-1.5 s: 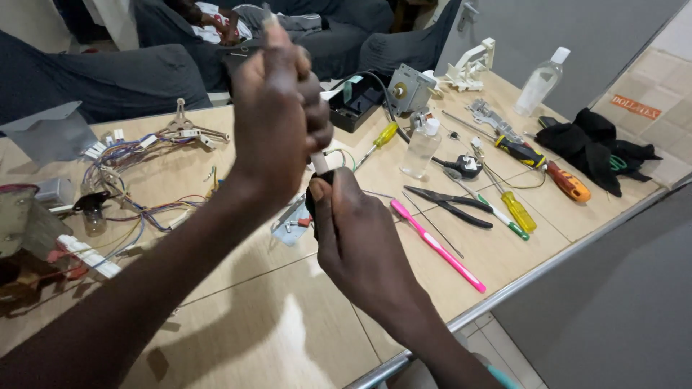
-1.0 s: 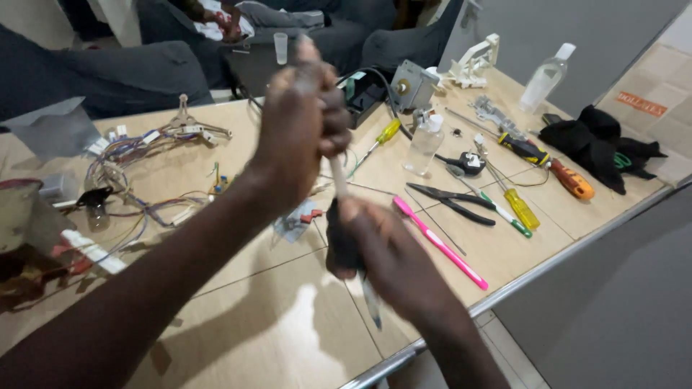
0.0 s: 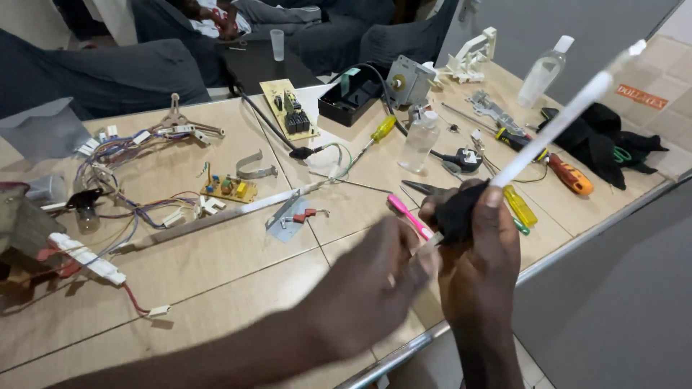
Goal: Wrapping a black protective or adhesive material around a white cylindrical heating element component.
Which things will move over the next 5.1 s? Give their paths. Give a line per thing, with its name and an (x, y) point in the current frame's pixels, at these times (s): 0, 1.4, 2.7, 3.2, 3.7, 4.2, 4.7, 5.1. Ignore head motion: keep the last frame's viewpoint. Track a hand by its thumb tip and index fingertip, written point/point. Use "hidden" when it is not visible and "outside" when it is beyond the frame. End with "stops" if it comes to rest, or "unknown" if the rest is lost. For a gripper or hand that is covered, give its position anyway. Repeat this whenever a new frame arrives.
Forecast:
white heating element tube: (519, 164) (394, 214) (396, 198) (393, 222) (387, 237) (411, 216) (405, 220) (390, 199)
small black cloth piece: (460, 213) (365, 250) (368, 246) (434, 152) (407, 186) (374, 267) (378, 269) (375, 241)
left hand: (426, 249)/(409, 252) (360, 257)/(372, 294) (374, 262)/(387, 253) (375, 249)/(369, 302) (373, 255)/(371, 308) (356, 239)/(385, 273) (368, 229)/(409, 248) (379, 224)/(381, 248)
right hand: (489, 194)/(453, 196) (386, 233)/(356, 236) (388, 207)/(359, 234) (442, 105)/(423, 131) (422, 151)/(400, 177) (395, 221)/(366, 244) (397, 234)/(368, 241) (430, 145)/(384, 145)

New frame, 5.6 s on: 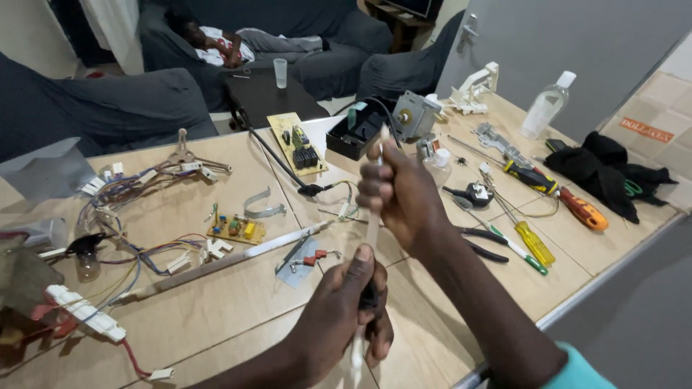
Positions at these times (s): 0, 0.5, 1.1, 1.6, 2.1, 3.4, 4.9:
white heating element tube: (372, 238) (379, 241) (391, 212) (398, 219) (388, 224) (393, 217) (399, 212)
small black cloth piece: (369, 294) (370, 312) (375, 287) (392, 305) (383, 290) (388, 279) (390, 279)
left hand: (368, 244)/(382, 292) (376, 264)/(391, 310) (360, 251)/(397, 264) (393, 284)/(391, 273) (380, 256)/(387, 297) (395, 272)/(392, 264) (392, 265)/(397, 279)
right hand: (387, 139)/(378, 152) (392, 121)/(391, 133) (395, 118)/(395, 136) (399, 120)/(399, 139) (400, 125)/(396, 144) (417, 120)/(407, 138) (425, 116)/(417, 134)

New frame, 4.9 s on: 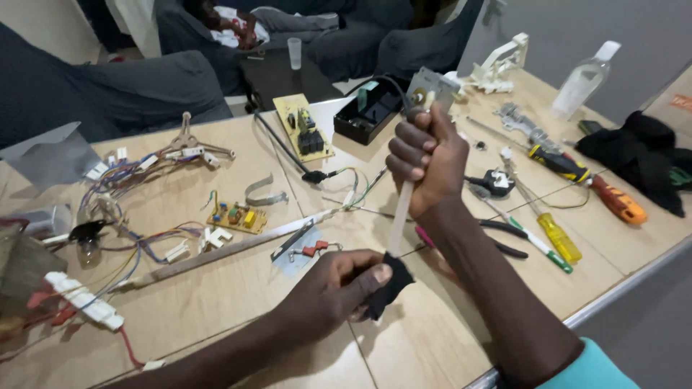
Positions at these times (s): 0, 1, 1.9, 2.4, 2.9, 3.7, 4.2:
white heating element tube: (402, 211) (400, 213) (396, 207) (403, 208) (383, 197) (386, 202) (391, 206)
small black cloth piece: (389, 285) (386, 288) (379, 290) (384, 282) (358, 267) (361, 283) (364, 287)
left hand: (391, 271)/(398, 285) (383, 253)/(404, 286) (390, 277)/(388, 290) (381, 274)/(401, 279) (360, 239)/(366, 279) (369, 254)/(373, 290) (377, 259)/(377, 295)
right hand: (435, 103)/(425, 124) (438, 106)/(427, 128) (440, 102)/(424, 126) (440, 100)/(424, 122) (431, 95)/(392, 95) (410, 117)/(398, 113) (422, 107)/(413, 108)

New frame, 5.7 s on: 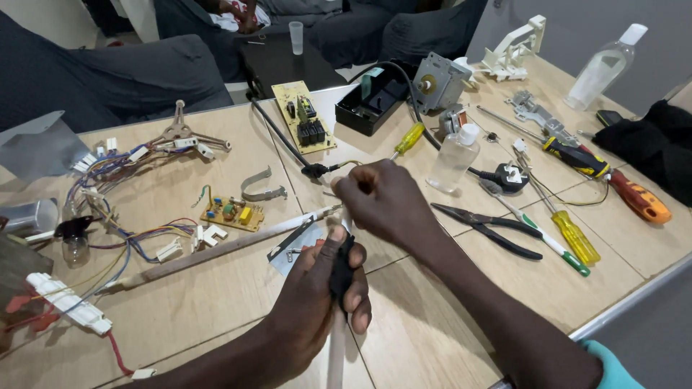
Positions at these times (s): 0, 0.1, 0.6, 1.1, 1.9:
white heating element tube: (339, 313) (342, 314) (358, 283) (400, 256) (348, 293)
small black cloth piece: (342, 270) (343, 269) (357, 298) (396, 353) (351, 271)
left hand: (338, 224)/(357, 264) (338, 224)/(357, 263) (360, 245)/(374, 293) (407, 314)/(416, 361) (349, 214)/(367, 257)
right hand: (336, 181)/(355, 212) (334, 185)/(361, 213) (366, 150)/(361, 182) (399, 124)/(398, 157) (333, 157)/(346, 202)

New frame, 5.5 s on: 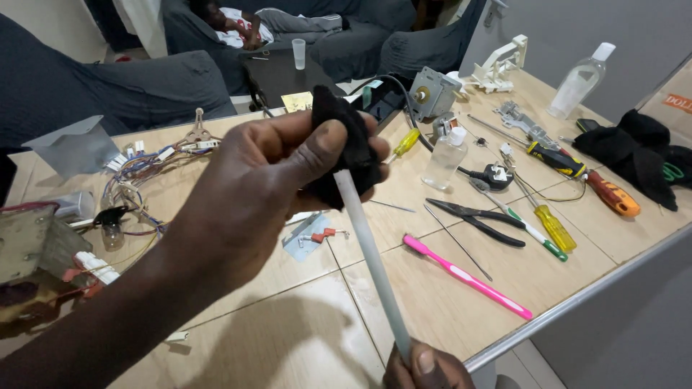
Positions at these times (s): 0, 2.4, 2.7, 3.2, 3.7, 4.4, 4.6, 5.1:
white heating element tube: (369, 246) (400, 207) (364, 222) (360, 226) (325, 254) (418, 309) (438, 311) (439, 289)
small black cloth piece: (346, 146) (377, 245) (336, 184) (341, 188) hidden hidden hidden hidden
left hand: (341, 134)/(373, 127) (399, 220)/(422, 208) (343, 144)/(375, 139) (339, 150)/(375, 164) (285, 158)/(328, 229) (427, 259)/(416, 331) (447, 283)/(427, 356) (440, 280)/(403, 338)
right hand: (413, 349)/(418, 377) (426, 324)/(405, 348) (410, 330)/(384, 381) (395, 317)/(372, 335) (367, 360)/(357, 354) (530, 274)/(464, 193) (528, 238)/(507, 212) (515, 233)/(482, 203)

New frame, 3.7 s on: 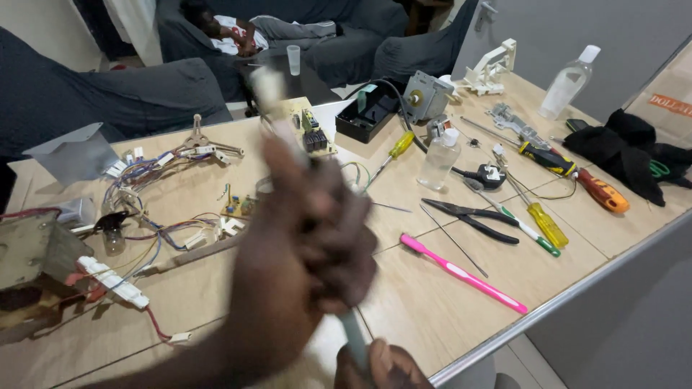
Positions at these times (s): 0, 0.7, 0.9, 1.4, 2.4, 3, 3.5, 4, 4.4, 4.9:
white heating element tube: (324, 254) (415, 304) (435, 306) (435, 285) (441, 279) (436, 280) (428, 283) (431, 275) (414, 278) (418, 266)
left hand: (286, 159)/(327, 225) (423, 256)/(414, 325) (442, 279)/(424, 349) (435, 275)/(401, 332) (412, 284)/(389, 333) (416, 283)/(388, 330) (418, 282)/(388, 330) (418, 292)/(384, 318) (405, 291)/(378, 312) (405, 287)/(375, 303)
right hand: (367, 359)/(357, 354) (519, 265)/(457, 192) (519, 234)/(499, 209) (507, 229)/(475, 201) (544, 205)/(502, 213) (529, 204)/(496, 219) (515, 208)/(487, 220) (546, 203)/(492, 208) (521, 207)/(480, 217) (527, 214)/(505, 194)

